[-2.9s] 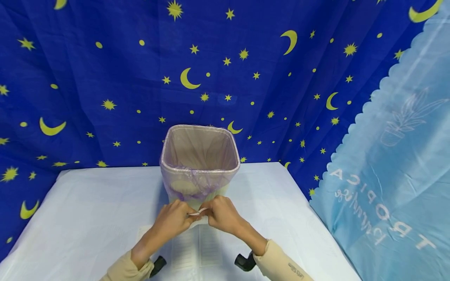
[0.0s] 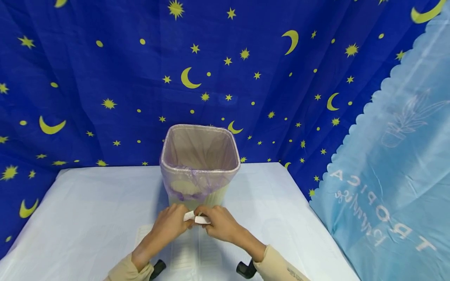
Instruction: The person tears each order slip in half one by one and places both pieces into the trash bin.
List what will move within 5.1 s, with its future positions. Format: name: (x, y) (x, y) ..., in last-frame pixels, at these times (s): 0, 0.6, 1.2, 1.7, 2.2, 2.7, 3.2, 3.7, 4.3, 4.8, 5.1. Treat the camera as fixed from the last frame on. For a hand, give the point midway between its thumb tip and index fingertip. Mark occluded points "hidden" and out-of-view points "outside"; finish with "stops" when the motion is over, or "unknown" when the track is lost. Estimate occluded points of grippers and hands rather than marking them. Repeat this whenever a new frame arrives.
white paper order slip: (197, 219) (201, 213) (202, 214) (202, 216) (201, 217) (203, 215) (203, 203) (203, 191) (204, 160) (205, 149) (203, 148)
left hand: (191, 225) (197, 218) (199, 219) (198, 221) (194, 220) (191, 215) (191, 196) (191, 183) (190, 156) (189, 142) (188, 140)
right hand: (198, 221) (203, 216) (201, 217) (202, 217) (204, 218) (202, 214) (208, 201) (210, 186) (214, 153) (215, 143) (210, 141)

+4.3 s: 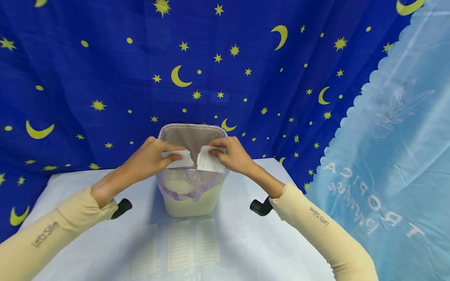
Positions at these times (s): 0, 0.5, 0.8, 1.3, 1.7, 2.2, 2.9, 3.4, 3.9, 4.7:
white paper order slip: (197, 158) (198, 148) (196, 147) (193, 151) (195, 155) (195, 157) hidden hidden hidden hidden
left hand: (183, 155) (182, 141) (180, 139) (175, 149) (178, 150) (180, 155) (181, 148) (151, 141) (143, 162) (151, 189)
right hand: (206, 151) (207, 141) (203, 139) (202, 143) (204, 147) (203, 152) (199, 150) (194, 151) (176, 166) (156, 210)

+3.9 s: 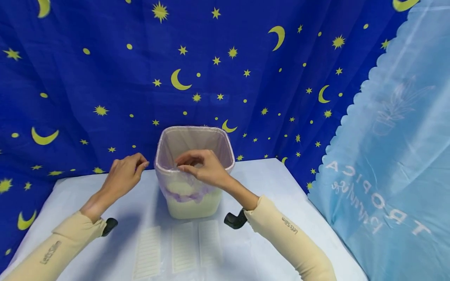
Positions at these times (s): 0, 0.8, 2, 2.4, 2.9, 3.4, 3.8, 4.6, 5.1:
white paper order slip: (148, 252) (148, 252) (148, 252) (148, 252) (148, 252) (145, 252) (147, 246) (153, 243) (156, 240)
left hand: (144, 164) (153, 191) (160, 221) (160, 229) (157, 235) (154, 236) (153, 229) (150, 231) (152, 237)
right hand: (176, 167) (158, 211) (163, 225) (165, 228) (161, 232) (161, 234) (159, 236) (161, 236) (161, 232)

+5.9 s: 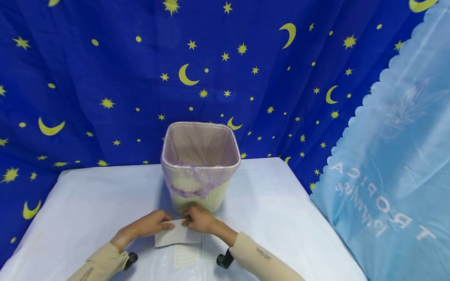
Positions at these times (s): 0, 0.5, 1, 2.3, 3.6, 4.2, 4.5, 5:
white paper order slip: (177, 233) (185, 229) (189, 224) stops
left hand: (172, 229) (181, 223) (184, 219) (189, 216) (188, 219) (186, 220) (188, 221) (189, 223)
right hand: (181, 224) (187, 219) (191, 213) (196, 212) (198, 213) (192, 216) stops

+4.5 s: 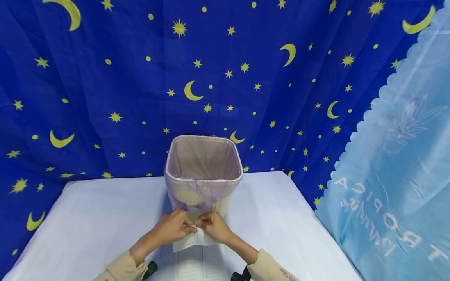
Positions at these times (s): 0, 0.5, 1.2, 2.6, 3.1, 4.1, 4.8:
white paper order slip: (194, 239) (194, 237) (189, 236) (196, 232) (194, 233) (198, 230) (200, 231)

